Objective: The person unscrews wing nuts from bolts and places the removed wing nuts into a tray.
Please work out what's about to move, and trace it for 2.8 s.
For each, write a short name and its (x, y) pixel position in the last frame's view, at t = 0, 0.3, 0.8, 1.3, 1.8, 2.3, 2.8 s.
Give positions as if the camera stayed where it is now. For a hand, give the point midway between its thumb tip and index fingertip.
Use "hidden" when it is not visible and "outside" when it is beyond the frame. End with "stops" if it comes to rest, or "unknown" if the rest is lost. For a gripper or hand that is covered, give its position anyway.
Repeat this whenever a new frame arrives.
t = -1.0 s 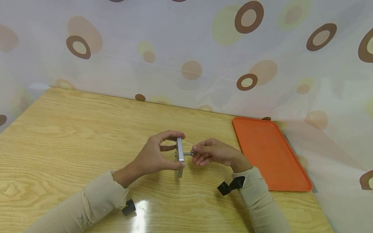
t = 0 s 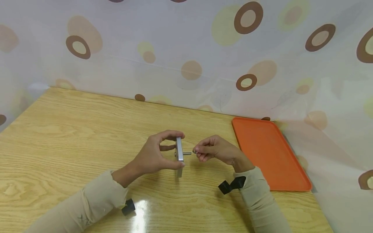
small metal wing nut: (195, 151) (212, 144) (252, 144) (255, 147) (256, 147) (256, 147) hidden
left hand: (189, 148) (190, 151) (193, 153) (194, 146) (193, 144) (186, 140) (178, 147)
right hand: (199, 150) (216, 143) (252, 142) (257, 146) (261, 135) (252, 133) (247, 134)

